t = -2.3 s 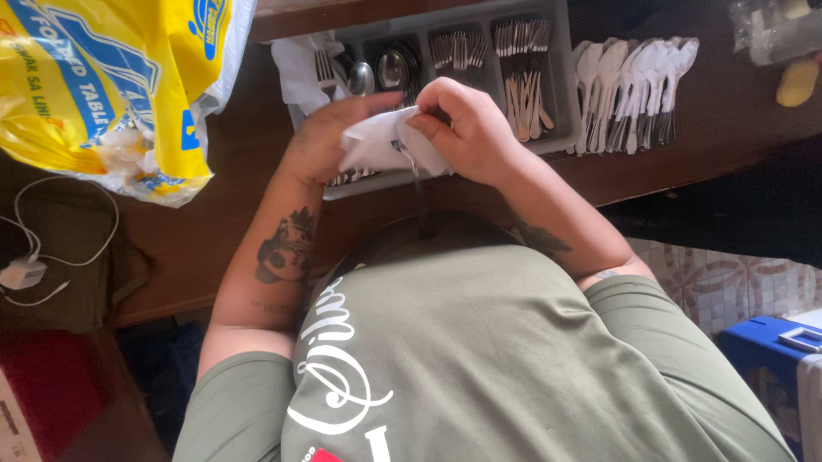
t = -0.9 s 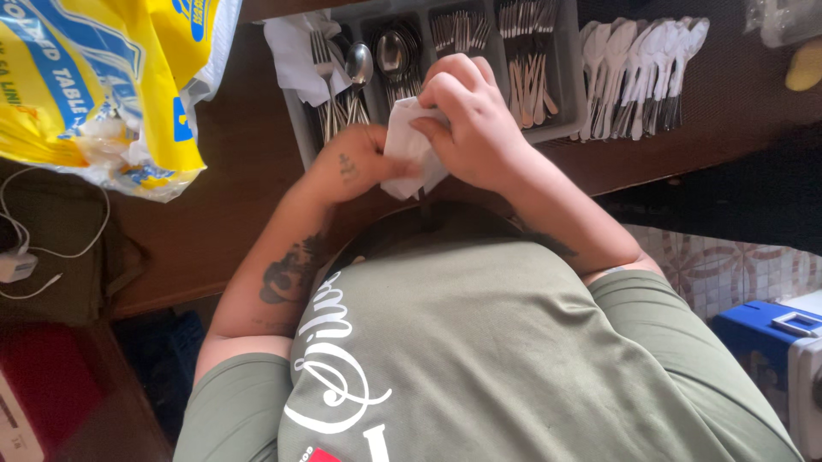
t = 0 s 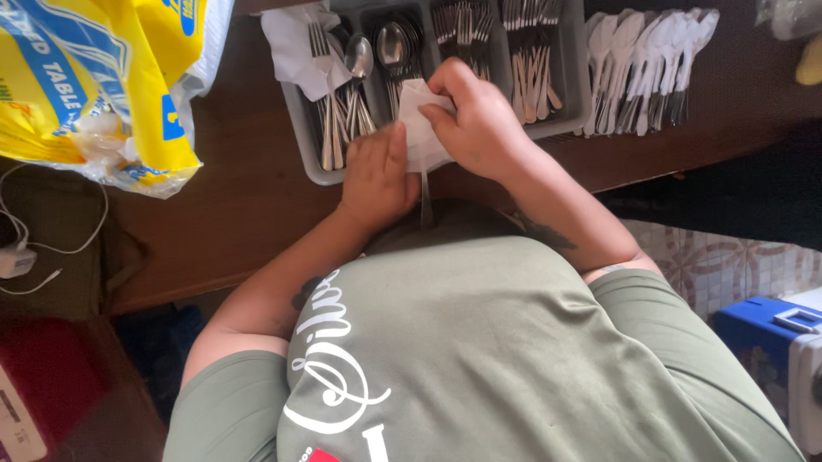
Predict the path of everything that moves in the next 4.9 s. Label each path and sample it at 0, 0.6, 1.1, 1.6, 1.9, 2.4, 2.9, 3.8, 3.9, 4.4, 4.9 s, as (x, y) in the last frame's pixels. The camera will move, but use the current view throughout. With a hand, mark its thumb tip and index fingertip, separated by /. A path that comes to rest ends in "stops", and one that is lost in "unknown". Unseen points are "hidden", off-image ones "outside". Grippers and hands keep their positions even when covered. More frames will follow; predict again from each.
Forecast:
metal spoon: (423, 160) (418, 160) (408, 160) (369, 92) (380, 89) (385, 96) (372, 88) (400, 123) (403, 123) (387, 107) (378, 83)
white paper napkin: (421, 124) (412, 131) (403, 130) (329, 67) (345, 67) (357, 68) (347, 64) (388, 100) (386, 103) (370, 87) (347, 66)
left hand: (409, 172)/(395, 124) (403, 152)/(409, 118) (395, 113)/(406, 121) (285, 37)/(309, 39) (299, 44)/(324, 43) (318, 47)/(336, 40) (310, 47)/(327, 37) (377, 78)/(393, 81) (376, 76)/(395, 82) (359, 66)/(375, 62) (336, 50)/(351, 42)
right hand: (425, 107)/(438, 86) (416, 113)/(427, 93) (408, 126)/(404, 91) (395, 161)/(395, 143) (391, 138)/(384, 109) (385, 147)/(374, 121) (426, 125)/(402, 106) (391, 92)/(397, 81) (388, 95)/(410, 84) (416, 128)/(371, 88) (410, 115)/(409, 129)

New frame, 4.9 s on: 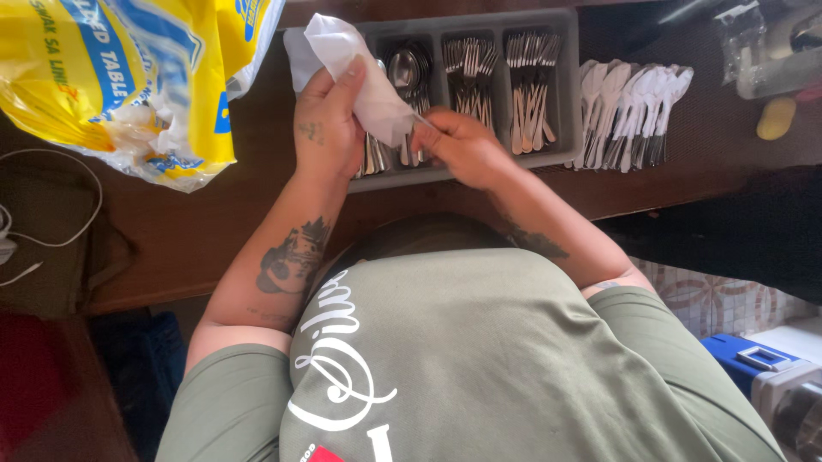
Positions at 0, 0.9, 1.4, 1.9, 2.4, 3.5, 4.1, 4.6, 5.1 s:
metal spoon: (389, 98) (392, 116) (384, 117) (382, 120) (384, 118) (382, 120) (386, 128) (385, 130) (381, 138)
white paper napkin: (362, 80) (363, 90) (359, 97) (353, 102) (359, 95) (344, 87) (357, 92) (343, 96) (344, 107)
left hand: (354, 65)/(367, 58) (364, 91)/(362, 63) (374, 101)/(383, 83) (379, 112)/(382, 103) (377, 107)/(387, 102) (378, 113)/(384, 110) (381, 119)/(392, 119) (377, 123)/(390, 122) (380, 129)/(389, 125)
right hand: (417, 130)/(414, 143) (420, 127)/(419, 150) (417, 142)/(420, 155) (418, 148)/(417, 158) (416, 157)/(409, 176) (421, 161)/(416, 175) (422, 154)/(424, 172) (420, 163)/(419, 173) (417, 173)/(418, 159)

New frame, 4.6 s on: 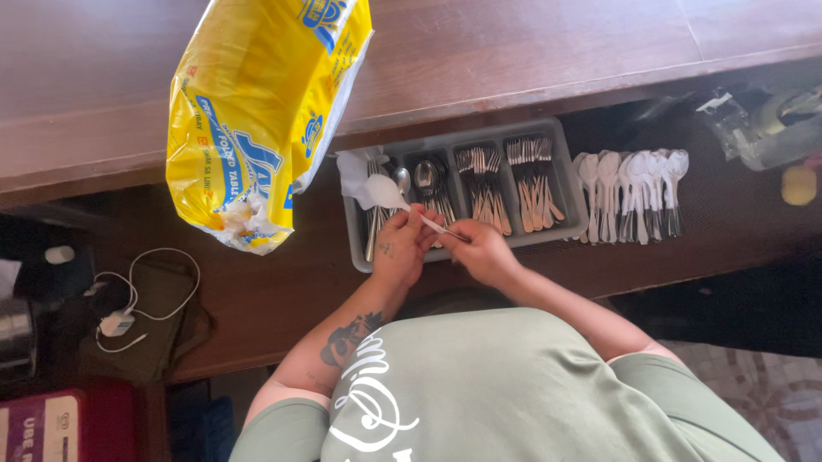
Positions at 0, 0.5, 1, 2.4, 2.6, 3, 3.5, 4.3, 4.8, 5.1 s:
metal spoon: (419, 216) (416, 222) (428, 222) (522, 217) (608, 191) (612, 184) hidden hidden hidden hidden
white paper napkin: (388, 194) (389, 201) (400, 204) (509, 193) (607, 169) (610, 166) hidden hidden hidden hidden
metal spoon: hidden hidden hidden hidden hidden hidden hidden (474, 179) (493, 183) (507, 179)
left hand: (413, 211)/(423, 210) (415, 216)/(423, 213) (426, 222)/(433, 219) (472, 247)/(462, 228) (432, 235)/(421, 212) (398, 226)/(386, 198) (401, 228)/(391, 202) stops
right hand: (445, 238)/(446, 246) (443, 245)/(444, 235) (457, 248)/(454, 258) (537, 235)/(542, 231) (601, 222)/(610, 218) (611, 206)/(621, 202) (466, 197)/(467, 189) (480, 187)/(484, 187) (485, 202)/(496, 204) (495, 199)/(499, 197)

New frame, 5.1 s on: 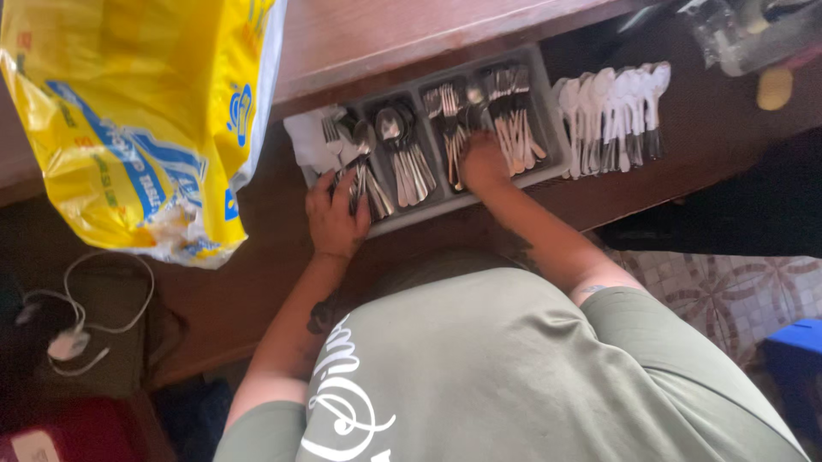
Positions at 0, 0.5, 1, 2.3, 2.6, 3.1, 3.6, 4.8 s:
metal spoon: (479, 123) (463, 129) (396, 150) (391, 153) (376, 166) (376, 161) (400, 143) (405, 169)
white paper napkin: hidden hidden hidden (332, 146) (331, 148) (332, 152) (364, 160) (377, 194)
left hand: (362, 197)/(351, 171) (337, 189)/(319, 166) (324, 158)/(297, 130) (313, 148)/(312, 143) (309, 150)/(307, 140) (318, 168)/(317, 157) (347, 190)/(327, 173) (362, 198)/(349, 160)
right hand: (468, 148)/(471, 145) (475, 152)/(473, 117) (382, 182)/(396, 173) (382, 180)/(399, 172) (368, 193)/(380, 184) (356, 176)/(369, 172) (373, 166)/(376, 147) (378, 186)/(380, 172)

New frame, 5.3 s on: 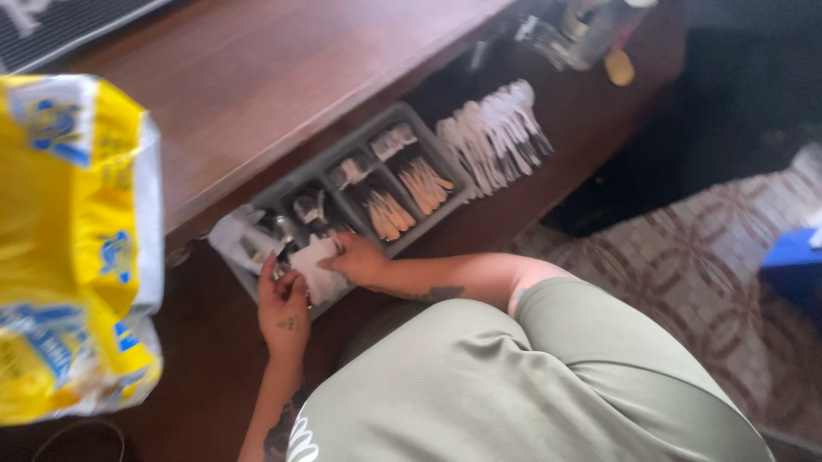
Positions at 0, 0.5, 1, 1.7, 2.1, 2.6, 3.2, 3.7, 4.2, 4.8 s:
metal spoon: (331, 237) (331, 237) (332, 240) (331, 236) (327, 233) (329, 233) (330, 235) (330, 215) (339, 223) (325, 215)
white paper napkin: (319, 268) (316, 267) (318, 271) (315, 268) (311, 265) (309, 262) (315, 266) (312, 251) (326, 244) (315, 242)
white paper napkin: hidden hidden hidden hidden hidden hidden hidden hidden (287, 247) (229, 251)
left hand: (301, 279)/(274, 255) (303, 277)/(277, 253) (302, 283)/(273, 256) (299, 283)/(269, 258) (296, 277)/(266, 252) (299, 279)/(271, 252) (305, 277)/(296, 252) (311, 262)/(313, 247) (286, 257)/(298, 246) (243, 262)/(228, 245)
right hand: (319, 264)/(322, 253) (321, 265)/(321, 252) (320, 267)/(322, 255) (320, 267)/(324, 252) (315, 261)/(321, 246) (314, 264)/(322, 252) (321, 261)/(319, 250) (328, 248)/(323, 236) (327, 243)/(322, 236) (316, 246)/(314, 237)

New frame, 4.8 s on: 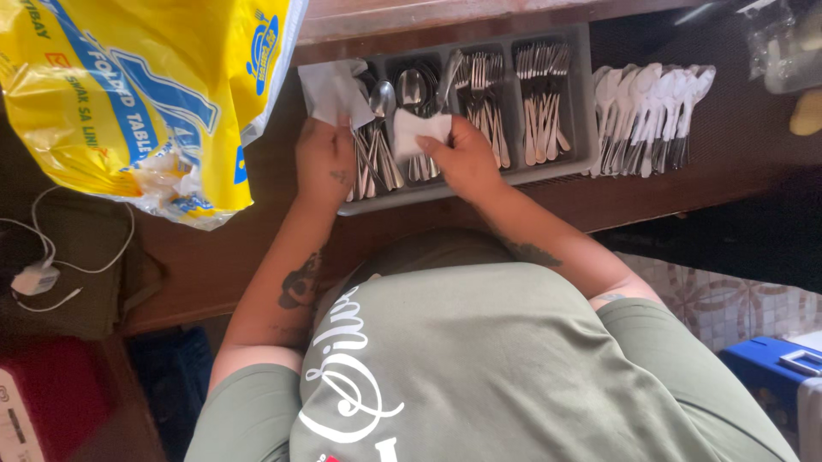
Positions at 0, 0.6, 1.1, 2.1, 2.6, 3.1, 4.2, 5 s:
metal spoon: (447, 110) (439, 124) (441, 123) (432, 124) (431, 123) (432, 133) (481, 124) (443, 123)
white paper napkin: (420, 133) (411, 154) (413, 150) (410, 143) (406, 146) (407, 149) (447, 120) (409, 146)
white paper napkin: (335, 94) (387, 114) stops
left hand: (344, 115)/(336, 86) (377, 126)/(401, 107) (385, 160)/(402, 94) (396, 136)/(403, 106) (390, 138)/(402, 108) (395, 148)/(402, 110) (366, 120)/(374, 102) (385, 154)/(410, 114)
right hand: (420, 138)/(421, 128) (417, 149)/(411, 143) (417, 150)/(414, 143) (415, 144)/(412, 133) (413, 152)/(414, 138) (413, 158)/(410, 141) (449, 130)/(450, 122) (424, 142)/(416, 134)

